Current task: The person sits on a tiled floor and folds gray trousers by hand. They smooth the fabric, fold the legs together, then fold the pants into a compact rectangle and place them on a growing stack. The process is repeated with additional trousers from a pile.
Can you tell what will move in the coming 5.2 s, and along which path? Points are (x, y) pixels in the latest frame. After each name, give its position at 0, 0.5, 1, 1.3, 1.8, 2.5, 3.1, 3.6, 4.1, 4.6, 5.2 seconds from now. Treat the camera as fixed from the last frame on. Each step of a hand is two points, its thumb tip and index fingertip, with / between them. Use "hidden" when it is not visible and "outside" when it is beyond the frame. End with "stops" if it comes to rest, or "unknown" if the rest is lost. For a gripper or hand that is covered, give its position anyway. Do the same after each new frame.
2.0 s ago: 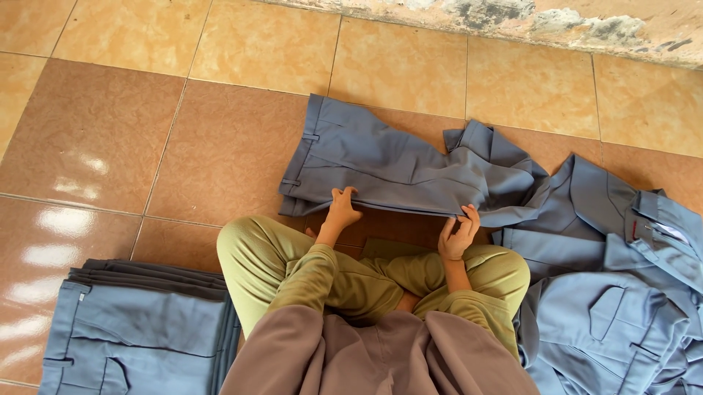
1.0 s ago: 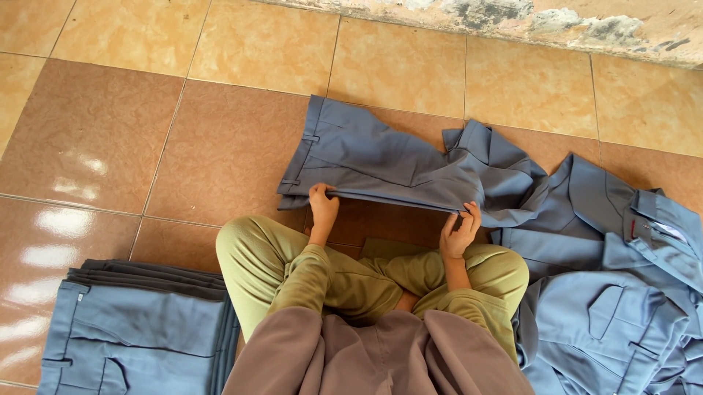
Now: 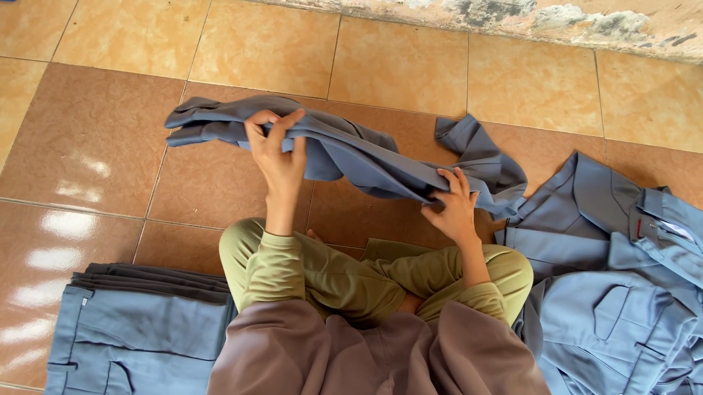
gray trousers: (351, 154) (333, 153) (324, 151) (316, 146) (330, 159) (346, 173) (401, 82) (371, 156) (371, 155) (335, 149) (330, 153)
left hand: (294, 127)/(301, 115) (265, 111)/(274, 102) (261, 120)/(268, 111) (241, 120)/(246, 109) (250, 124)/(256, 111) (253, 140)/(238, 124) (283, 84)/(267, 76) (292, 178)/(277, 168) (361, 203)/(358, 195) (287, 188)/(287, 185) (328, 192)/(329, 187)
right hand: (425, 207)/(429, 200) (429, 218)/(431, 203) (459, 174)/(463, 167) (456, 167)/(476, 145) (382, 226)/(388, 222) (481, 200)/(479, 198) (618, 114)/(630, 96) (456, 205)/(455, 198) (454, 212)/(469, 194) (430, 205)/(448, 190) (457, 201)/(485, 206)

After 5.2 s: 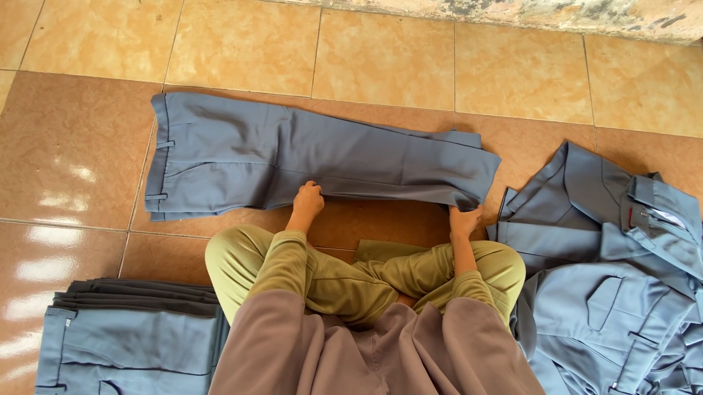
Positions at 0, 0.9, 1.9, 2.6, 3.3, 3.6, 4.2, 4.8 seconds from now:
gray trousers: (319, 156) (313, 163) (290, 159) (288, 160) (287, 160) (290, 159) (289, 158) (310, 157)
left hand: (319, 197)/(320, 191) (295, 199)/(292, 199) (288, 193)/(288, 171) (319, 209)/(320, 178) (331, 213)/(323, 177) (331, 212)/(325, 177) (329, 208)/(317, 172) (338, 197)/(322, 171)
right hand: (451, 201)/(480, 204) (505, 206)/(489, 189) (464, 190)/(453, 194) (436, 206)/(444, 207) (453, 192)/(464, 191) (462, 196)/(468, 189) (447, 197)/(464, 196) (506, 200)/(494, 205)

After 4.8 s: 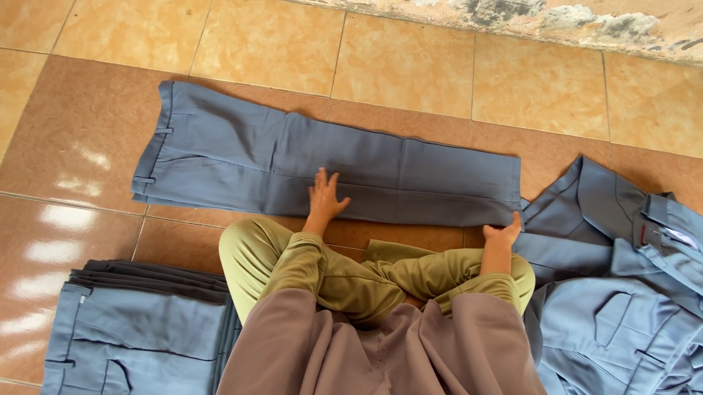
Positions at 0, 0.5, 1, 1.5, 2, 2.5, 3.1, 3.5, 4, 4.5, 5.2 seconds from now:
gray trousers: (324, 159) (335, 162) (317, 157) (303, 160) (292, 161) (286, 160) (314, 159) (316, 159) (391, 169) (405, 174) (385, 169)
left hand: (349, 201)/(335, 174) (351, 205)/(326, 181) (360, 190)/(353, 188) (371, 196)/(362, 199) (327, 180)/(327, 169) (312, 188)/(292, 177) (321, 190)/(297, 177) (329, 193)/(308, 181) (325, 184)/(317, 174) (296, 187)/(276, 187) (278, 180)/(275, 177)
right hand: (517, 214)/(504, 219) (518, 213)/(526, 212) (435, 209)/(431, 196) (389, 222)/(382, 213) (421, 212)/(436, 200) (405, 219)/(415, 208) (433, 206)/(431, 209) (441, 208)/(439, 211) (537, 213)/(522, 211) (530, 204)/(531, 216) (441, 214)/(440, 203)

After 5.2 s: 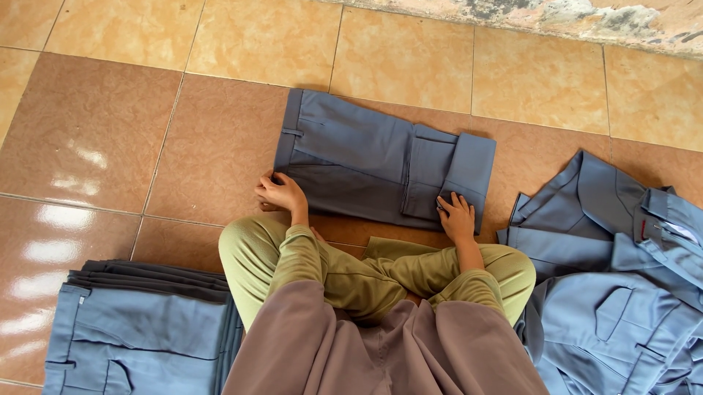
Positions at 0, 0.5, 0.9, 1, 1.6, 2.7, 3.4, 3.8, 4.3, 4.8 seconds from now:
gray trousers: (382, 165) (380, 164) (381, 165) (381, 165) (358, 162) (347, 161) (363, 154) (381, 170) stops
left hand: (275, 177)/(272, 174) (340, 186)/(318, 165) (356, 186)/(341, 174) (359, 185)/(348, 178) (348, 186)/(348, 182) (357, 222)/(364, 196) (346, 204)/(335, 198) (342, 199)/(329, 189) stops
right hand: (438, 209)/(438, 198) (439, 206)/(438, 196) (457, 193)/(461, 183) (448, 192)/(452, 181) (344, 212)/(343, 195) (393, 213)/(393, 206) (399, 210)/(391, 192) (383, 230)/(387, 220) (415, 213)/(430, 207) (407, 214)/(412, 208)

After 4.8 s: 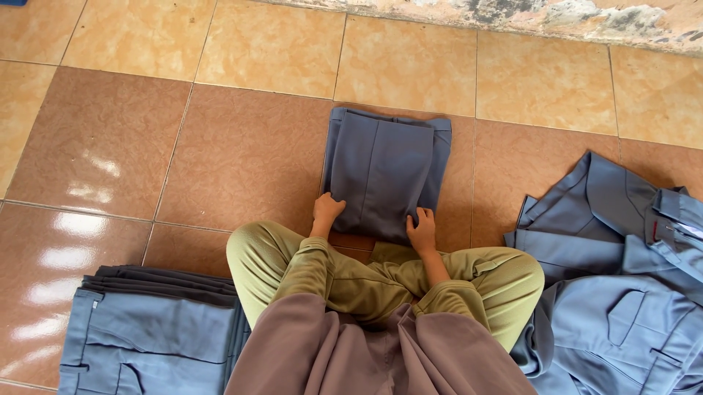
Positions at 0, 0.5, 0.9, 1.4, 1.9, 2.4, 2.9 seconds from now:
right hand: (411, 214)/(416, 209) (403, 216)/(410, 215) (411, 211)/(414, 209) (412, 206)/(415, 212) (417, 210)/(418, 214) (406, 216)/(424, 210) (417, 210)/(441, 202)

